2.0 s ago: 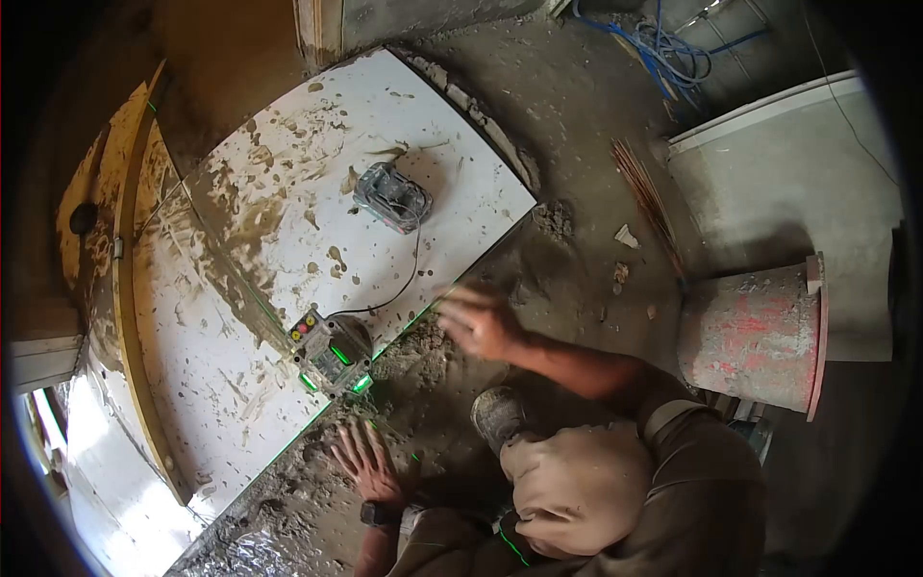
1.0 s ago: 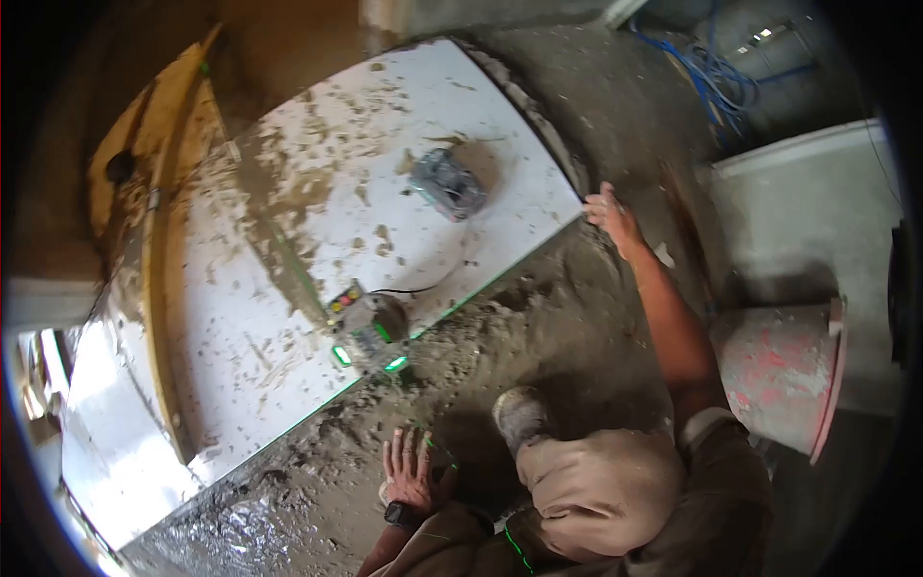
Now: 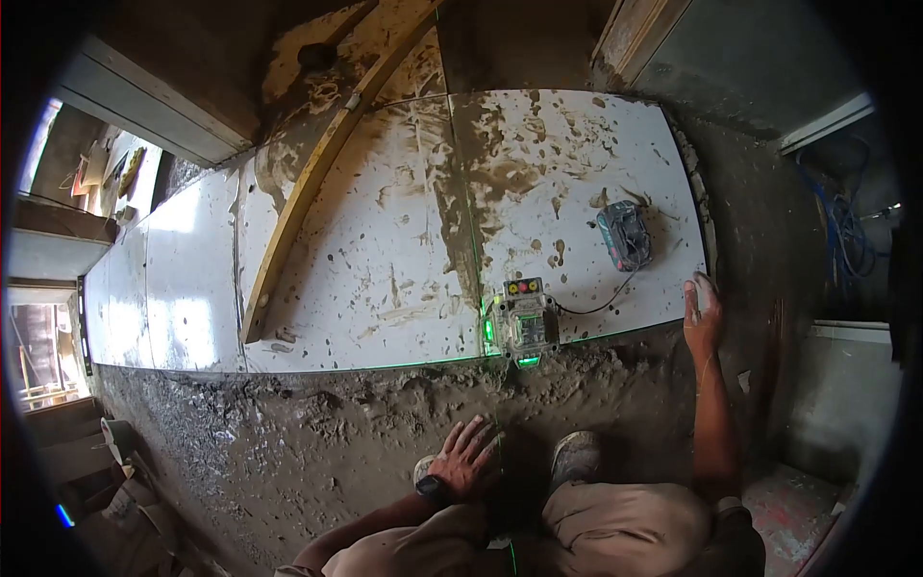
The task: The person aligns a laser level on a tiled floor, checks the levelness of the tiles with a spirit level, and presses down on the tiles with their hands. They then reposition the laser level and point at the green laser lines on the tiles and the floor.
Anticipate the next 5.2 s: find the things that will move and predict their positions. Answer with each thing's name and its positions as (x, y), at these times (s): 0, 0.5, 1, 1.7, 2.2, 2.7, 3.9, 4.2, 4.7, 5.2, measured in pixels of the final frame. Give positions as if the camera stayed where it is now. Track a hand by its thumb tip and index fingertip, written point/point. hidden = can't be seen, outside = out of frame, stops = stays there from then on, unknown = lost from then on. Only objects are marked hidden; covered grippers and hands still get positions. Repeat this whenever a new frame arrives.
left hand: (499, 471)/(502, 434) (485, 438)/(486, 405) (481, 364)/(479, 328) (472, 363)/(479, 332) (472, 364)/(477, 334) (462, 364)/(480, 329) (471, 363)/(477, 330) stops
right hand: (689, 285)/(694, 276) (575, 349)/(578, 334) (551, 352)/(551, 327) stops

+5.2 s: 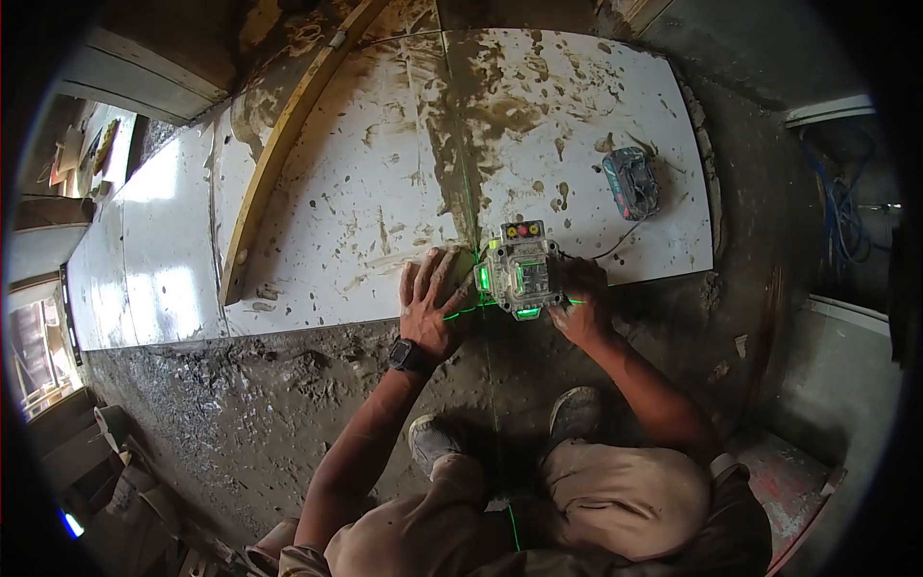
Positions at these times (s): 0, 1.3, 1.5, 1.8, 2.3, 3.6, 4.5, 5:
left hand: (470, 311)/(475, 277) (456, 381)/(458, 352) (459, 382)/(460, 355) (474, 371)/(476, 338) (513, 376)/(479, 313) (518, 368)/(492, 310) stops
right hand: (551, 304)/(549, 275) (743, 256)/(723, 261) (734, 259)/(719, 262) (646, 289)/(652, 271) (547, 308)/(551, 273) (545, 308)/(547, 270) (550, 304)/(547, 275) (548, 305)/(546, 267)

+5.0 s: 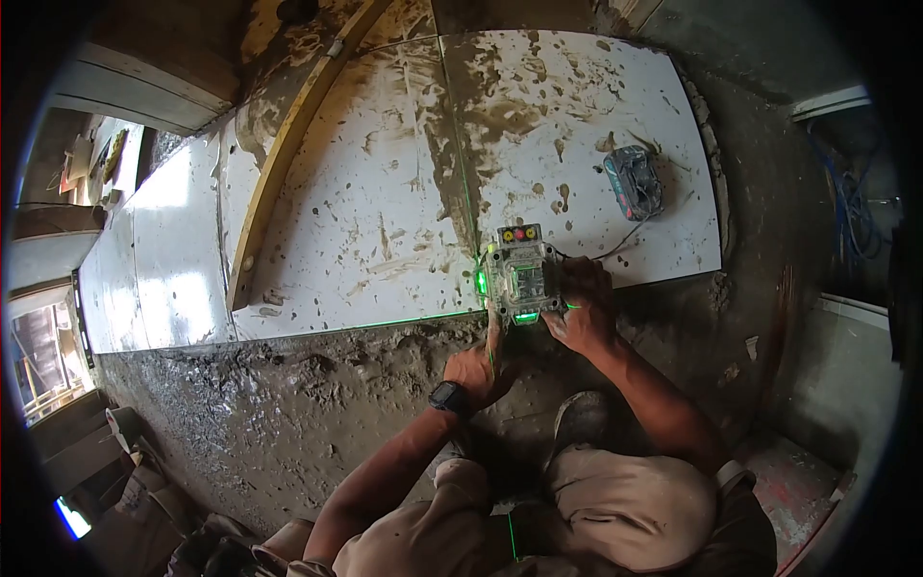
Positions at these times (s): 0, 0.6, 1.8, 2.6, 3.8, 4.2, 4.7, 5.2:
left hand: (518, 367)/(487, 313) (515, 367)/(488, 315) (515, 366)/(486, 313) (520, 389)/(502, 327) (524, 382)/(492, 319) (525, 372)/(486, 311) stops
right hand: (549, 309)/(546, 270) (549, 309)/(546, 271) (549, 310)/(550, 269) (554, 330)/(568, 298) (581, 317)/(587, 292) (545, 322)/(549, 293) stops

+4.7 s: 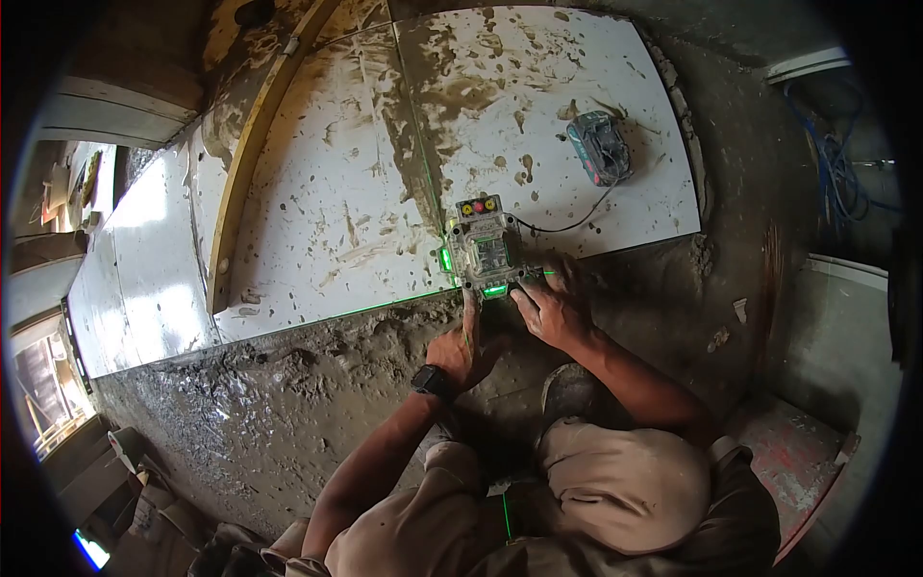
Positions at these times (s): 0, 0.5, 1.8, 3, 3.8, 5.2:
green-beam laser level: (483, 248) (483, 247) (465, 251) (479, 247) (487, 247) (477, 250)
right hand: (520, 295)/(519, 266) (520, 295)/(520, 266) (557, 282)/(565, 250) (527, 286)/(527, 252) (525, 278)/(516, 247) (520, 272)/(519, 242)

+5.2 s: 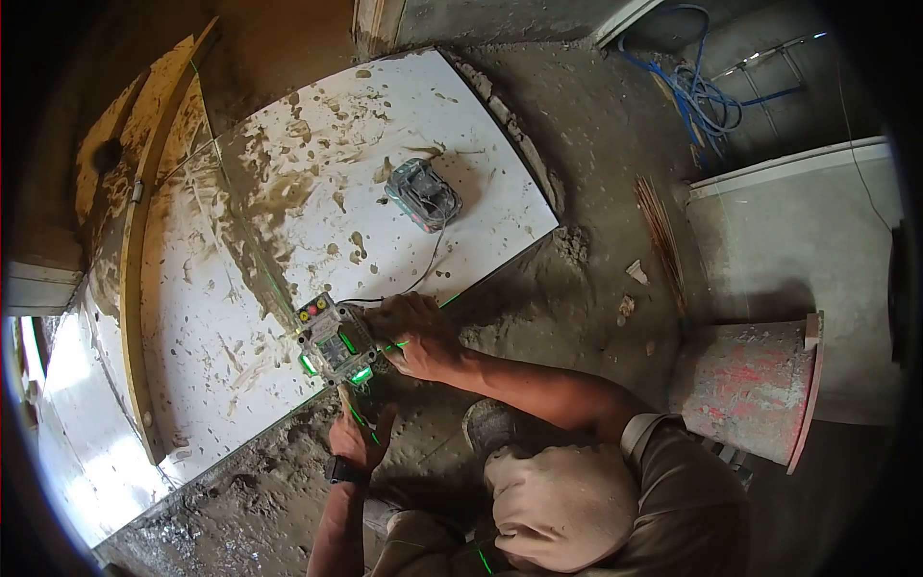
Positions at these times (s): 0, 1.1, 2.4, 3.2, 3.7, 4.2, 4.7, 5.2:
left hand: (389, 413)/(339, 378) (412, 444)/(364, 400) (391, 416)/(334, 382) (390, 418)/(348, 380) (382, 420)/(348, 378) (376, 416)/(343, 373) (382, 411)/(342, 374) (375, 414)/(341, 372)
right hand: (383, 345)/(370, 320) (572, 201)/(558, 211) (567, 211)/(567, 205) (565, 200)/(567, 197) (527, 232)/(533, 215) (399, 366)/(394, 345) (390, 364)/(379, 347) (395, 355)/(387, 339)

